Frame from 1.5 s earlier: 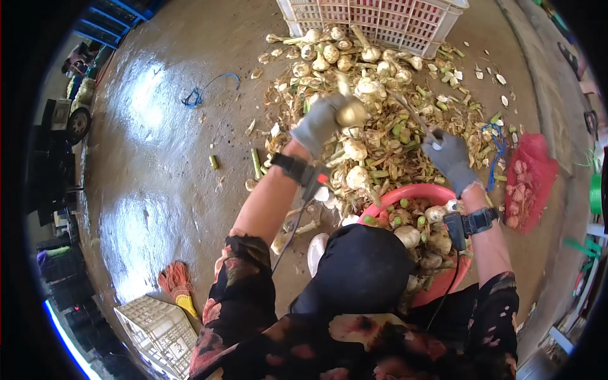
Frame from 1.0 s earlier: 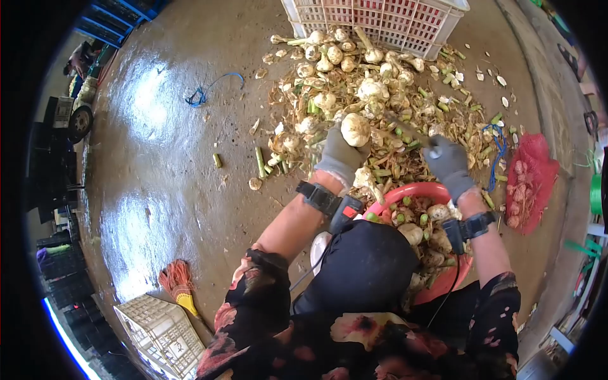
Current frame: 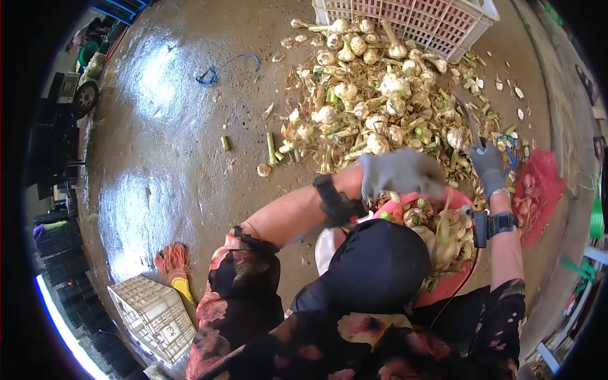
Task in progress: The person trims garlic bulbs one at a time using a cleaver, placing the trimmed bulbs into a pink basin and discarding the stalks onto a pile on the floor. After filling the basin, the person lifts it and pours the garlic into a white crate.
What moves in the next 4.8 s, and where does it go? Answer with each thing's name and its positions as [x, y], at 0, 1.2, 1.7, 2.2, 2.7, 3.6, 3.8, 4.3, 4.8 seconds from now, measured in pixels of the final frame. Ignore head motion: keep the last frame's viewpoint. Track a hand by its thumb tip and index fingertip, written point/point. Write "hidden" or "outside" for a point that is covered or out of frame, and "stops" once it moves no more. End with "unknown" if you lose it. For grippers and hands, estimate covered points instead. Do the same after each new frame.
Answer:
steel cleaver: [469, 122] [403, 138] [495, 100] [474, 135] [457, 130] [382, 130] [439, 128] [459, 131] [414, 117]
garlic bulb: [377, 143] [396, 141] [452, 135] [463, 217] hidden hidden hidden hidden hidden
garlic bulb: [394, 86] [394, 86] [394, 86] [394, 86] [385, 86] [381, 116] [390, 123] hidden hidden
left hand: [424, 183]/[428, 175] [403, 153]/[404, 150] [435, 122]/[429, 101] [446, 185]/[452, 177] [393, 75]/[393, 80] [392, 142]/[394, 135] [410, 142]/[415, 130] [396, 98]/[384, 99] [396, 126]/[392, 114]
right hand: [474, 145]/[478, 144] [433, 151]/[432, 146] [460, 124]/[449, 121] [474, 164]/[474, 161] [456, 155]/[460, 153] [410, 144]/[412, 132] [441, 138]/[444, 136] [463, 157]/[465, 158] [425, 144]/[428, 142]

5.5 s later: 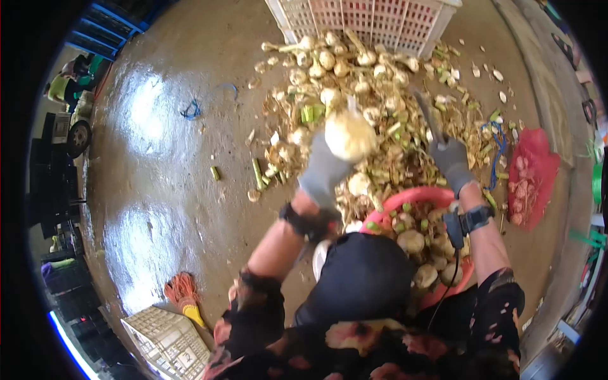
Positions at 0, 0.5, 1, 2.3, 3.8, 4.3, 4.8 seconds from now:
steel cleaver: [428, 118] [410, 103] [440, 124] [452, 103] [417, 122] [371, 138] [442, 143]
garlic bulb: [350, 135] [393, 161] hidden hidden hidden hidden hidden
garlic bulb: [330, 97] [330, 97] [329, 98] [410, 144] hidden hidden hidden
garlic bulb: hidden hidden hidden hidden [406, 139] [373, 121] [382, 142]
left hand: [377, 144]/[371, 134] [399, 143]/[405, 145] [337, 113]/[322, 112] [403, 162]/[404, 140] [405, 133]/[401, 132] [385, 136]/[385, 131] [399, 158]/[406, 153]
right hand: [427, 138]/[428, 138] [422, 142]/[420, 136] [440, 155]/[443, 158] [440, 133]/[433, 142] [429, 144]/[434, 141] [403, 146]/[405, 137] [444, 142]/[447, 141]

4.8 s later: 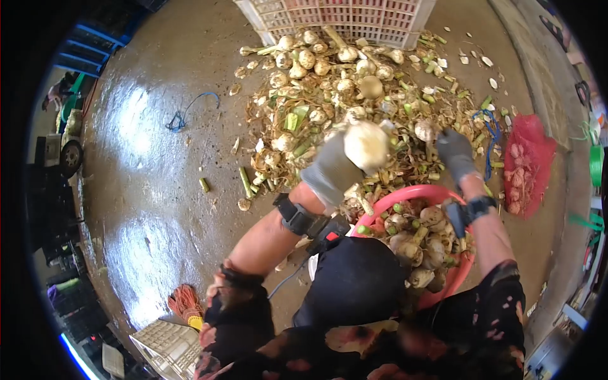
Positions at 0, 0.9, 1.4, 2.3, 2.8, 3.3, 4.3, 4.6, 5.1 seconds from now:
steel cleaver: [432, 138] [364, 133] [424, 95] [418, 132] [368, 142] [345, 157] [390, 125] [344, 146] [407, 122]
garlic bulb: [366, 145] [431, 218] hidden hidden hidden hidden hidden hidden hidden
garlic bulb: hidden [364, 126] [409, 147] hidden hidden hidden hidden hidden hidden
garlic bulb: hidden hidden hidden [335, 129] [352, 156] [343, 136] [423, 202] hidden hidden
garlic bulb: hidden hidden hidden hidden hidden hidden [331, 144] [336, 140] [344, 151]
left hand: [385, 162]/[392, 155] [383, 151]/[381, 137] [405, 155]/[396, 112] [324, 147]/[336, 133] [349, 154]/[352, 151] [356, 155]/[354, 154] [332, 157]/[318, 140] [344, 156]/[342, 146] [360, 169]/[360, 151]
right hand: [434, 137]/[437, 135] [395, 146]/[396, 140] [419, 132]/[408, 132] [432, 156]/[436, 156] [378, 154]/[383, 146] [379, 160]/[382, 155] [407, 151]/[413, 151] [375, 158]/[379, 153] [407, 148]/[412, 148]

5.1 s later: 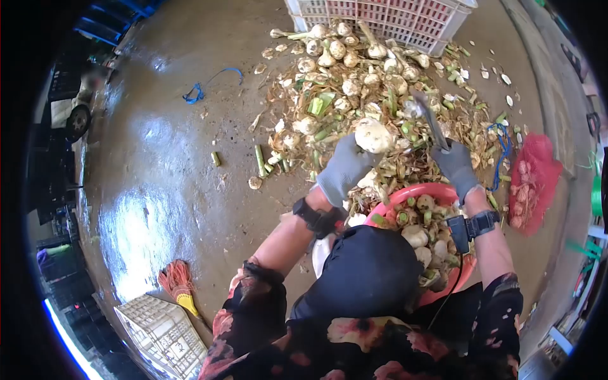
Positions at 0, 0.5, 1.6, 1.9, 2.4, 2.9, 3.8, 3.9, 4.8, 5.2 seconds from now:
steel cleaver: [430, 121] [417, 98] [428, 125] [376, 141] [429, 130] [439, 110] [369, 130] [358, 129] [490, 145] [461, 135]
garlic bulb: [369, 178] [402, 147] [439, 206] hidden hidden hidden hidden hidden hidden hidden
garlic bulb: hidden hidden [368, 146] [365, 124] [379, 127] [441, 204] hidden hidden hidden hidden
garlic bulb: [306, 125] [306, 125] [306, 125] [306, 125] [306, 125] [294, 121] [364, 113] [365, 112] hidden hidden
garlic bulb: [445, 132] [445, 132] [445, 132] [445, 132] [445, 132] [445, 132] hidden hidden [455, 130] [451, 150]
left hand: [388, 155]/[388, 138] [409, 125]/[413, 130] [375, 122]/[380, 125] [375, 143]/[376, 136] [399, 139]/[403, 134] [306, 130]/[304, 116] [370, 123]/[375, 124] [377, 136]/[376, 132] [449, 137]/[453, 132] [453, 152]/[447, 147]
right hand: [428, 145]/[431, 146] [429, 134]/[427, 128] [443, 152]/[446, 151] [409, 150]/[414, 142] [437, 136]/[436, 131] [446, 142]/[450, 140] [403, 139]/[406, 132] [395, 136]/[397, 128] [490, 171]/[494, 173] [471, 164]/[472, 161]

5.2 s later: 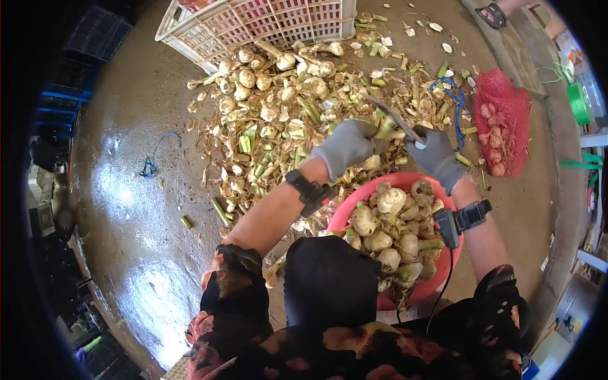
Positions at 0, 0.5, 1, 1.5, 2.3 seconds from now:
steel cleaver: [391, 116] [342, 138] [345, 119] [431, 71] [474, 146]
garlic bulb: [376, 142] [331, 114] [332, 104] [425, 216] hidden
garlic bulb: hidden hidden hidden [390, 139] [448, 200]
left hand: [382, 142]/[377, 137] [342, 136]/[342, 125] [354, 123]/[352, 113] [414, 182]/[411, 161] [435, 193]/[433, 183]
right hand: [413, 142]/[414, 137] [380, 142]/[382, 133] [379, 122]/[376, 107] [442, 89]/[450, 90] [483, 176]/[480, 184]

